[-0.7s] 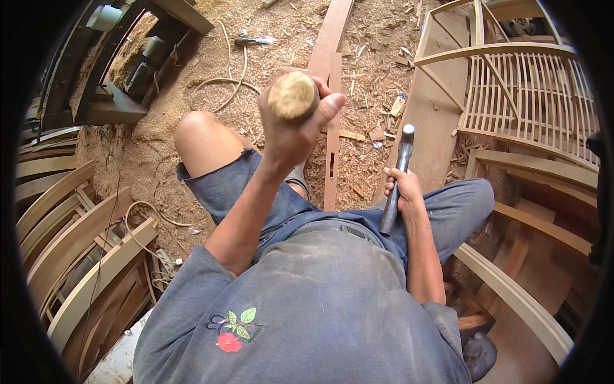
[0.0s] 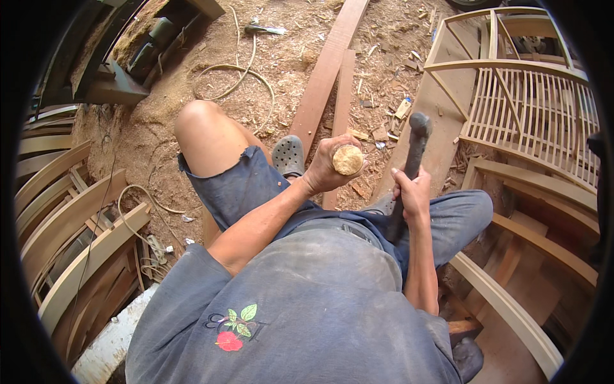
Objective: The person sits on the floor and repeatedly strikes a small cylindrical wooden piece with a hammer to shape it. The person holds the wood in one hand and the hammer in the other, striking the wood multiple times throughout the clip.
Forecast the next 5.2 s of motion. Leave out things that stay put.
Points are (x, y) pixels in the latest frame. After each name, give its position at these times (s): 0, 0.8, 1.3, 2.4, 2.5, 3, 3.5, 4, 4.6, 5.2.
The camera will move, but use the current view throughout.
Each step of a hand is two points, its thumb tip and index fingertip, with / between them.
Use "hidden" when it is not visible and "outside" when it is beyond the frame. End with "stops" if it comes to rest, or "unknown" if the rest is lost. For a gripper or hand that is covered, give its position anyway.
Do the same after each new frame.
chisel with round wooden handle: (345, 161) (345, 111) (347, 105) (343, 106) (343, 137) (342, 116) (349, 115) stops
metal hammer with dark handle: (412, 168) (387, 121) (387, 109) (382, 113) (393, 138) (400, 169) (400, 171) (398, 173) stops
left hand: (363, 157)/(358, 141) (364, 108)/(360, 105) (366, 100)/(363, 98) (359, 102)/(356, 99) (366, 125)/(357, 122) (361, 100)/(358, 101) (366, 95)/(362, 98) (368, 97)/(364, 100) (366, 92)/(363, 95) (366, 98)/(362, 101)
right hand: (394, 169)/(401, 171) (383, 129)/(389, 118) (386, 122)/(390, 114) (377, 120)/(382, 112) (380, 150)/(386, 145) (386, 173)/(393, 175) (385, 173)/(391, 173) (384, 176)/(391, 178) (381, 175)/(389, 178) (380, 179)/(387, 180)

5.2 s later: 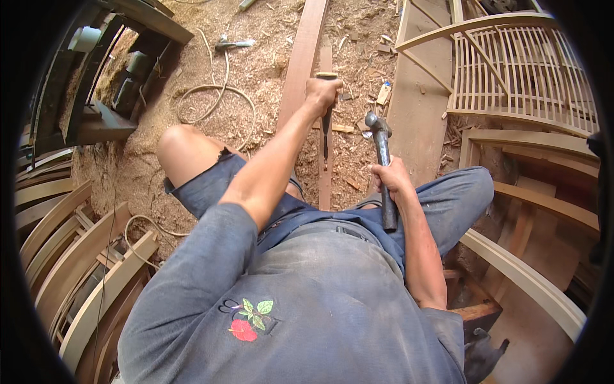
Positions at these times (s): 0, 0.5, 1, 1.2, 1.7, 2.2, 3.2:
chisel with round wooden handle: (326, 108) (323, 110) (326, 108) (323, 103) (309, 119) (326, 139) (330, 96)
metal hammer with dark handle: (384, 161) (384, 163) (382, 164) (381, 165) (378, 163) (390, 125) (385, 164)
left hand: (340, 90)/(336, 94) (337, 86)/(334, 90) (344, 79)/(339, 84) (347, 73)/(339, 78) (328, 95)/(324, 103) (348, 132)/(335, 132) (354, 61)/(347, 63)
right hand: (369, 168)/(377, 168) (369, 167)/(378, 166) (367, 169)/(377, 168) (367, 167)/(376, 167) (364, 167)/(374, 166) (371, 140)/(381, 137) (372, 167)/(379, 168)

